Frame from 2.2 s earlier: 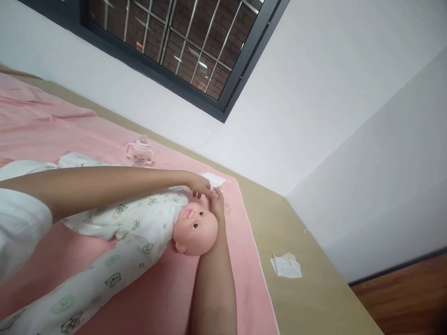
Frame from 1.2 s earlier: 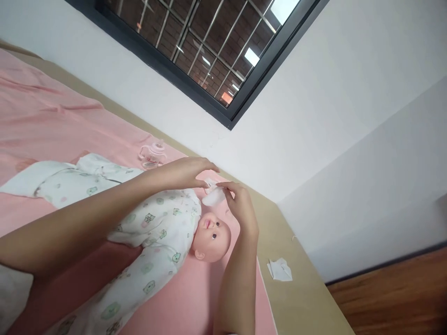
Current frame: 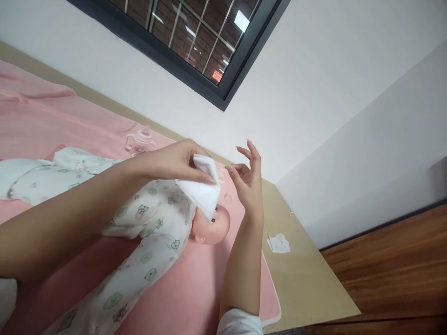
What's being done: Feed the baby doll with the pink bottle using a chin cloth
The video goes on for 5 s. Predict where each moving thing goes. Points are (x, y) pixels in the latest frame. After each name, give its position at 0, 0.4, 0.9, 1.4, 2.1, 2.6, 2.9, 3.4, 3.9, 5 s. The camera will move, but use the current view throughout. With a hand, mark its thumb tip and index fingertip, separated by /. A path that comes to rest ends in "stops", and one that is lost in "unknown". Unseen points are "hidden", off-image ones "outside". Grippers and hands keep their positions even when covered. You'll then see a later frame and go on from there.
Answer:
white chin cloth: (203, 188) (196, 212) (195, 214) (195, 212) (197, 204) (199, 203) (200, 202) (202, 208) (201, 207) (202, 205)
left hand: (214, 181)/(204, 182) (202, 209)/(200, 208) (198, 210)/(194, 207) (198, 206)/(194, 201) (197, 199)/(195, 193) (200, 196)/(197, 196) (198, 194)/(198, 196) (202, 205)/(197, 205) (202, 202)/(197, 202) (205, 194)/(208, 196)
right hand: (229, 165)/(246, 140) (219, 184)/(219, 180) (218, 190)/(218, 186) stops

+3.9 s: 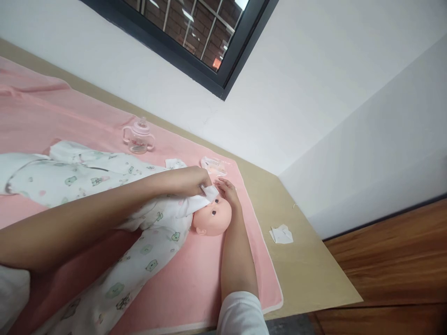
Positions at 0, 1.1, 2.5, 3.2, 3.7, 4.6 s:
left hand: (201, 194)/(196, 194) (205, 186)/(208, 188) (198, 195)/(194, 191) (199, 190)/(197, 187) (204, 190)/(205, 194) (207, 197)/(206, 201)

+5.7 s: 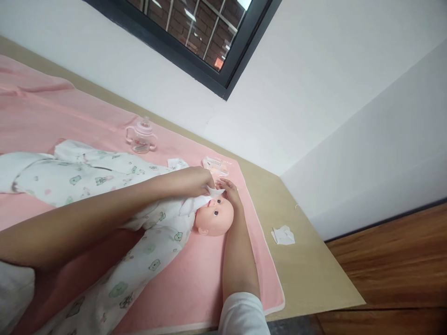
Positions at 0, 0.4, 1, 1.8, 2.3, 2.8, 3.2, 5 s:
white chin cloth: (207, 196) (200, 169) (199, 172) (210, 167) (224, 178) (222, 169) (220, 165) (218, 165)
left hand: (205, 191)/(206, 195) (200, 162)/(209, 168) (203, 157)/(198, 165) (189, 136)/(189, 135) (150, 104)/(142, 109) (126, 90)/(125, 98) (130, 94)/(130, 100) unknown
right hand: (220, 182)/(221, 179) (220, 182)/(221, 178) (223, 170)/(223, 162) (224, 165)/(222, 156) (233, 173)/(231, 165) (230, 163)/(227, 160) (228, 163)/(227, 162) unknown

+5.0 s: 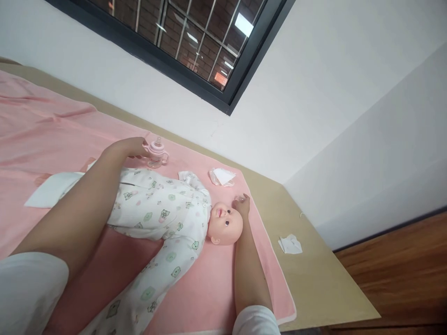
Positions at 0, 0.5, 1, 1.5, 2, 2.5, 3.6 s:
pink baby bottle with handles: hidden hidden (153, 133) (216, 164) (221, 181) (220, 178) (227, 185)
clear bottle cap: hidden hidden (240, 199) (252, 169) (243, 168) (238, 165) (238, 167)

